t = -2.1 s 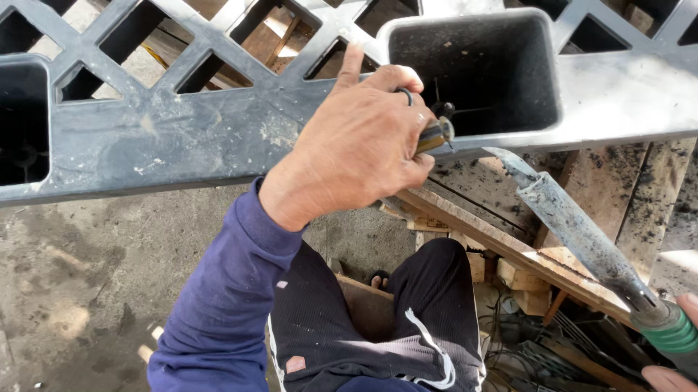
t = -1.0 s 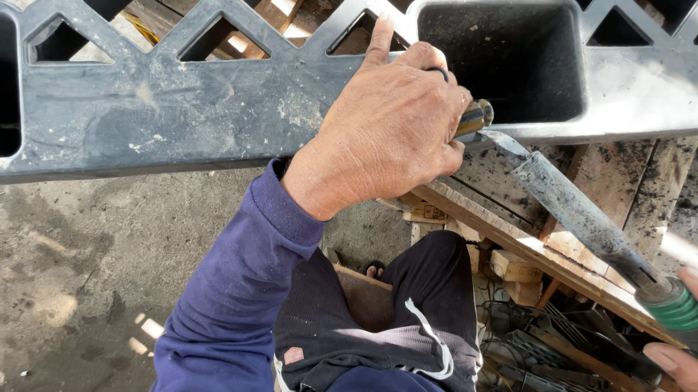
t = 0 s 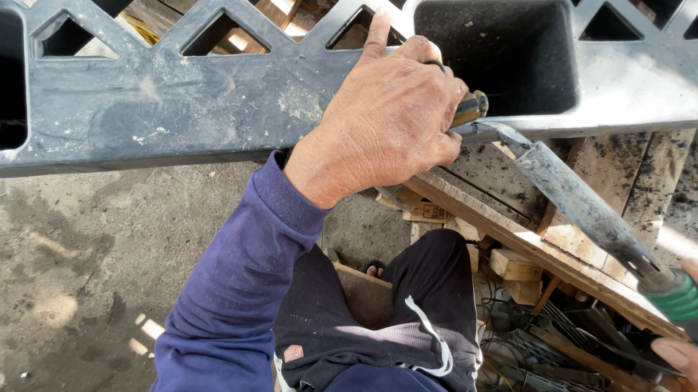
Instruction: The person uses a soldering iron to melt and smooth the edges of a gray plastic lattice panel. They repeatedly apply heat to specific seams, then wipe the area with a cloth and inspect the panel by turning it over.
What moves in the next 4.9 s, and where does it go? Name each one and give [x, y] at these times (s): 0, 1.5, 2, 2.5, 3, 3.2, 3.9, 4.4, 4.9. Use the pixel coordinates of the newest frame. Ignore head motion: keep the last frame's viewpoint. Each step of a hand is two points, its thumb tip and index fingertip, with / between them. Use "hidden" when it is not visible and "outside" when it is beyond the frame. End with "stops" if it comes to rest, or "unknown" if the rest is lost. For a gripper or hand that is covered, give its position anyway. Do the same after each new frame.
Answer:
soldering iron with green and black handle: [628, 253] [629, 262] [621, 264] [592, 321] [680, 304] [670, 319] [690, 276] outside outside
screwdriver with yellow handle: [467, 109] [475, 111] [460, 101] [457, 66] [465, 33] [440, 3] outside outside outside
left hand: [450, 135]/[438, 121] [457, 137]/[441, 123] [455, 136]/[435, 116] [471, 70]/[477, 36] [481, 42]/[492, 2] [473, 5]/outside outside outside outside
right hand: [649, 331]/[676, 273] [635, 327]/[674, 274] [633, 326]/[662, 273] outside/[608, 358] outside outside outside outside outside

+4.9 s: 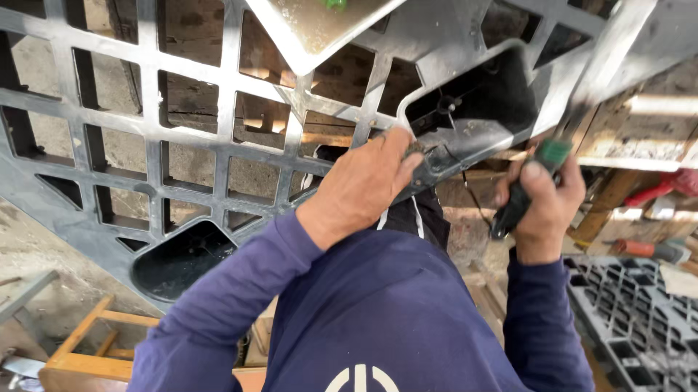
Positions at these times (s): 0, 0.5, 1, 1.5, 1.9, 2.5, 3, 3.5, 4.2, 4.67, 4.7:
soldering iron with green and black handle: [569, 122] [606, 79] [606, 81] [607, 73] [605, 73] [614, 79] [636, 141] [622, 217] [589, 157] [588, 124] [589, 122]
screwdriver with yellow handle: [411, 134] [421, 152] [431, 153] hidden hidden hidden [572, 81] [480, 124] [430, 198] [455, 203] [454, 202]
left hand: [418, 160]/[404, 148] [410, 158]/[413, 145] [422, 152]/[419, 144] [493, 75]/[468, 75] [512, 70]/[502, 57] [527, 74]/[509, 40] [590, 101]/[572, 74] [490, 137]/[467, 135] [452, 190]/[435, 198] [476, 185]/[467, 204] [477, 184]/[469, 207]
right hand: [532, 169]/[537, 146] [559, 118]/[566, 111] [561, 118]/[566, 118] [564, 115]/[568, 105] [561, 119]/[567, 109] [568, 122]/[573, 111] [583, 174]/[592, 159] [590, 264]/[604, 241] [674, 187]/[637, 139] [666, 135]/[624, 98] [665, 136]/[622, 99]

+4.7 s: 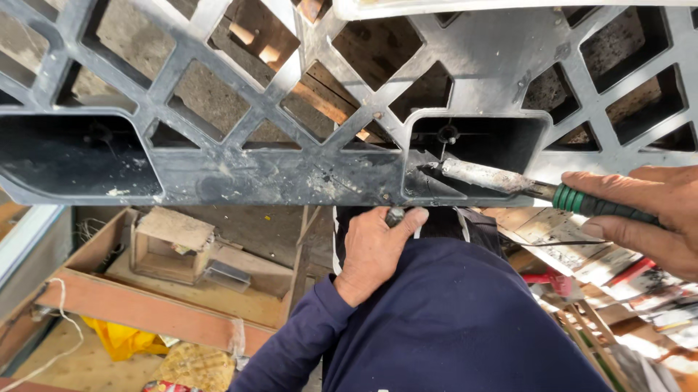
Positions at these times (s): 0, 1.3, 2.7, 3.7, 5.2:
soldering iron with green and black handle: [534, 188] [545, 187] [522, 180] [541, 186] [531, 193]
screwdriver with yellow handle: [395, 216] [402, 206] [382, 186] [397, 176] [396, 160]
left hand: [422, 210]/[406, 224] [430, 201]/[410, 231] [387, 180]/[380, 167] [398, 160]/[388, 150] [399, 143]/[385, 142]
right hand: [580, 228]/[567, 180] [605, 235]/[584, 184] [582, 227]/[581, 182] [603, 237]/[592, 190] [587, 239]/[582, 189]

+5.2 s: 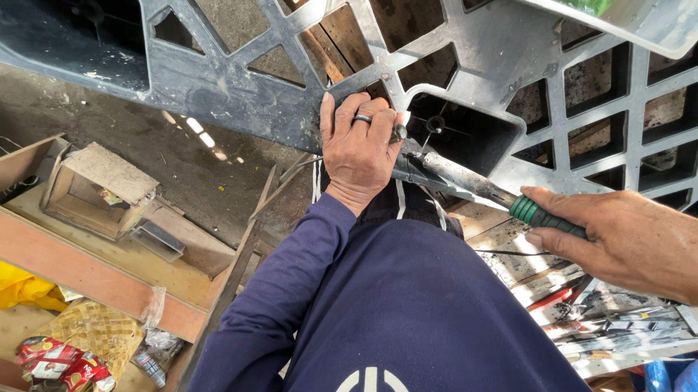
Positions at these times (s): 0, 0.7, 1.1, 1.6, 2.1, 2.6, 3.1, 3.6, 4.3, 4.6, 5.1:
soldering iron with green and black handle: [496, 196] [505, 198] [502, 198] [504, 201] [502, 200] [499, 199] [504, 196] [511, 204] [502, 205] stops
screwdriver with yellow handle: [397, 134] [395, 129] [399, 129] [359, 121] [342, 158] [416, 108] [420, 109] [417, 109] [416, 105] stops
left hand: [404, 119]/[392, 113] [403, 121]/[391, 114] [406, 130]/[395, 114] [342, 97]/[358, 97] [317, 154]/[315, 138] [407, 104]/[407, 74] [409, 120]/[409, 81] [406, 120]/[406, 79] [404, 117]/[403, 78] stops
right hand: [535, 240]/[535, 202] [540, 251]/[543, 211] [543, 249]/[540, 204] [542, 247]/[541, 207] [541, 246]/[535, 204] [540, 246]/[537, 206] [539, 243]/[537, 202] [544, 254]/[541, 208] [539, 260]/[532, 208] stops

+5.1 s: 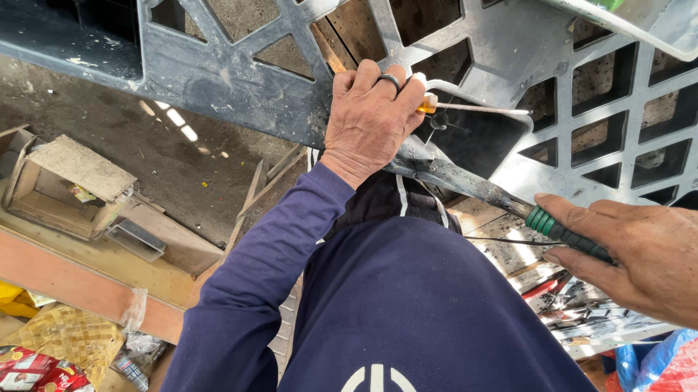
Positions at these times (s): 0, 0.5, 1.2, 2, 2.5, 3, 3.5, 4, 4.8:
soldering iron with green and black handle: [514, 206] [518, 207] [520, 222] [517, 219] [516, 219] [518, 220] [522, 223] [517, 223] [517, 221]
right hand: [553, 259]/[542, 207] [551, 260]/[543, 208] [555, 282]/[549, 224] [553, 276]/[543, 220] [547, 275]/[539, 221] [547, 274]/[543, 226] [548, 283]/[545, 229] stops

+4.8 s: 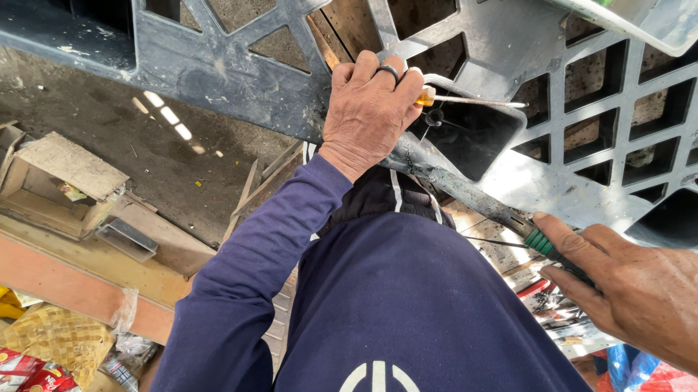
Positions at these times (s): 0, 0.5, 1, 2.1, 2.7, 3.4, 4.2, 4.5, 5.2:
soldering iron with green and black handle: [515, 222] [517, 219] [545, 213] [621, 119] [604, 73] [604, 59] [598, 55] [583, 51] [589, 66]
screwdriver with yellow handle: [433, 97] [436, 94] [442, 93] [526, 32] stops
small gray wet rag: hidden hidden hidden outside outside outside outside [369, 84] [391, 74]
left hand: [418, 108]/[417, 78] [417, 107]/[420, 77] [438, 115]/[429, 85] unknown
right hand: [548, 283]/[539, 227] [548, 276]/[539, 220] [546, 251]/[524, 230] [569, 149]/[576, 130] [550, 99]/[558, 84] [551, 80]/[558, 67] [544, 86]/[547, 67] [538, 88]/[539, 66] [543, 101]/[548, 71]

